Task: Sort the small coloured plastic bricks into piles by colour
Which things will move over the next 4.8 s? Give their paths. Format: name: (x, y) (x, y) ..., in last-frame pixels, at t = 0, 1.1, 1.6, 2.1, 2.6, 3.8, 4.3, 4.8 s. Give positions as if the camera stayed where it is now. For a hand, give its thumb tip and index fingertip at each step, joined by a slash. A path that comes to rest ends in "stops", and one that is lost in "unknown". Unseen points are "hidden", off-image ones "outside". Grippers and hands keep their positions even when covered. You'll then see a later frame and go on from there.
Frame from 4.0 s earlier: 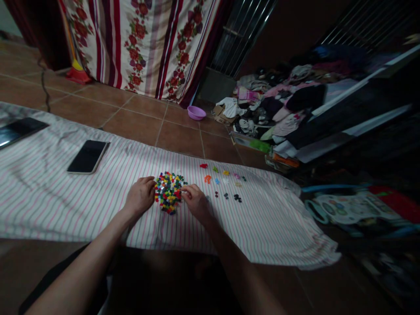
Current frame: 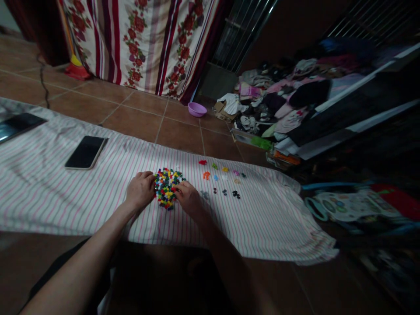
small black plastic brick: hidden hidden hidden hidden hidden (227, 186) (240, 197) (238, 196)
right hand: (176, 191)/(172, 189) (183, 192)/(177, 189) (183, 192)/(178, 190) (182, 192)/(177, 190) (183, 192)/(179, 189) (229, 189)/(227, 186) (245, 202)/(242, 197) (242, 201)/(238, 197)

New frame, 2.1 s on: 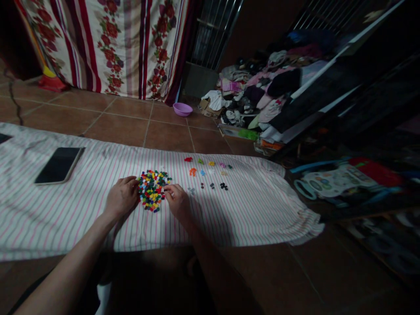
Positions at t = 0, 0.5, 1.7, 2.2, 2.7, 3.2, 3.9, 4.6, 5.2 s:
small black plastic brick: hidden hidden (212, 179) (227, 188) (225, 188) hidden hidden hidden hidden
right hand: (168, 192)/(162, 191) (169, 192)/(164, 189) (213, 182)/(212, 179) (232, 192)/(229, 188) (229, 192)/(226, 189) (222, 186)/(219, 183) (167, 199)/(161, 198) (165, 198)/(159, 199) (166, 196)/(160, 195)

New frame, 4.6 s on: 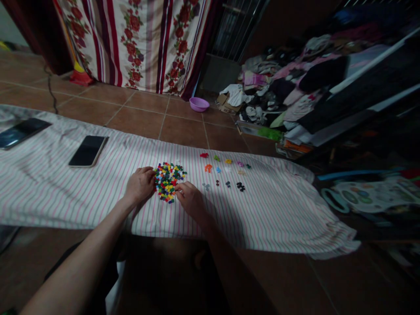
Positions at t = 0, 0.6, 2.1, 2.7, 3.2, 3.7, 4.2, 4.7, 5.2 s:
small black plastic brick: hidden hidden (230, 184) (247, 187) (244, 186) (242, 185) hidden hidden hidden
right hand: (179, 192)/(174, 191) (181, 189)/(175, 188) (232, 184)/(230, 181) (250, 189)/(246, 186) (247, 189)/(243, 184) (248, 189)/(242, 184) (233, 180)/(229, 176) (187, 183)/(180, 180) (175, 185)/(169, 183)

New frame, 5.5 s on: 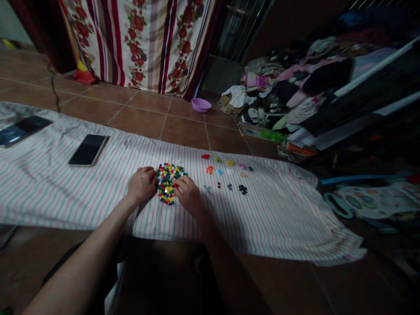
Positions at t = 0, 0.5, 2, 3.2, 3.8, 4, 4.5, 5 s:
small black plastic brick: hidden (172, 183) (247, 188) (242, 185) hidden hidden hidden hidden
right hand: (176, 187)/(171, 187) (176, 185)/(173, 184) (252, 190)/(248, 186) (246, 189)/(243, 185) (241, 187)/(237, 185) (243, 183)/(238, 181) (192, 185)/(185, 183) (180, 186)/(175, 184)

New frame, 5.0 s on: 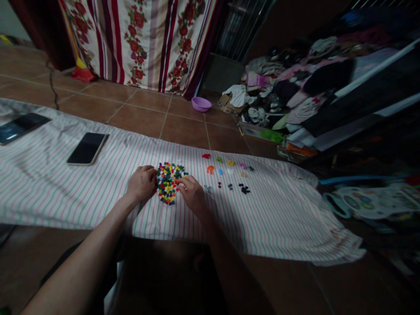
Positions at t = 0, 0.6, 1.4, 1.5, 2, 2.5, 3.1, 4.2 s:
small brown plastic brick: hidden hidden (184, 181) (189, 180) (219, 179) (217, 183) (216, 185) hidden
right hand: (180, 186)/(175, 184) (183, 186)/(177, 183) (186, 184)/(182, 183) (191, 183)/(187, 181) (222, 183)/(217, 180) (221, 188)/(214, 184) (219, 188)/(214, 186) (222, 185)/(218, 181)

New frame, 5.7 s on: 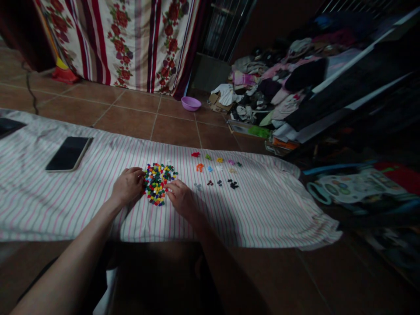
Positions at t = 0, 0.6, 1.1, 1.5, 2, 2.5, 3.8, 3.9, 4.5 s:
left hand: (142, 176)/(145, 176) (142, 176)/(145, 175) (140, 178)/(144, 176) (140, 179)/(145, 176) (141, 182)/(147, 178) (141, 189)/(146, 187) (140, 185)/(147, 184) (140, 185)/(147, 184) (142, 183)/(146, 183)
right hand: (168, 191)/(162, 188) (167, 191)/(161, 187) (168, 193)/(161, 188) (168, 194)/(159, 187) (168, 194)/(162, 192) (167, 191)/(162, 190) (176, 182)/(172, 183) (176, 183)/(173, 184) (173, 187)/(169, 186)

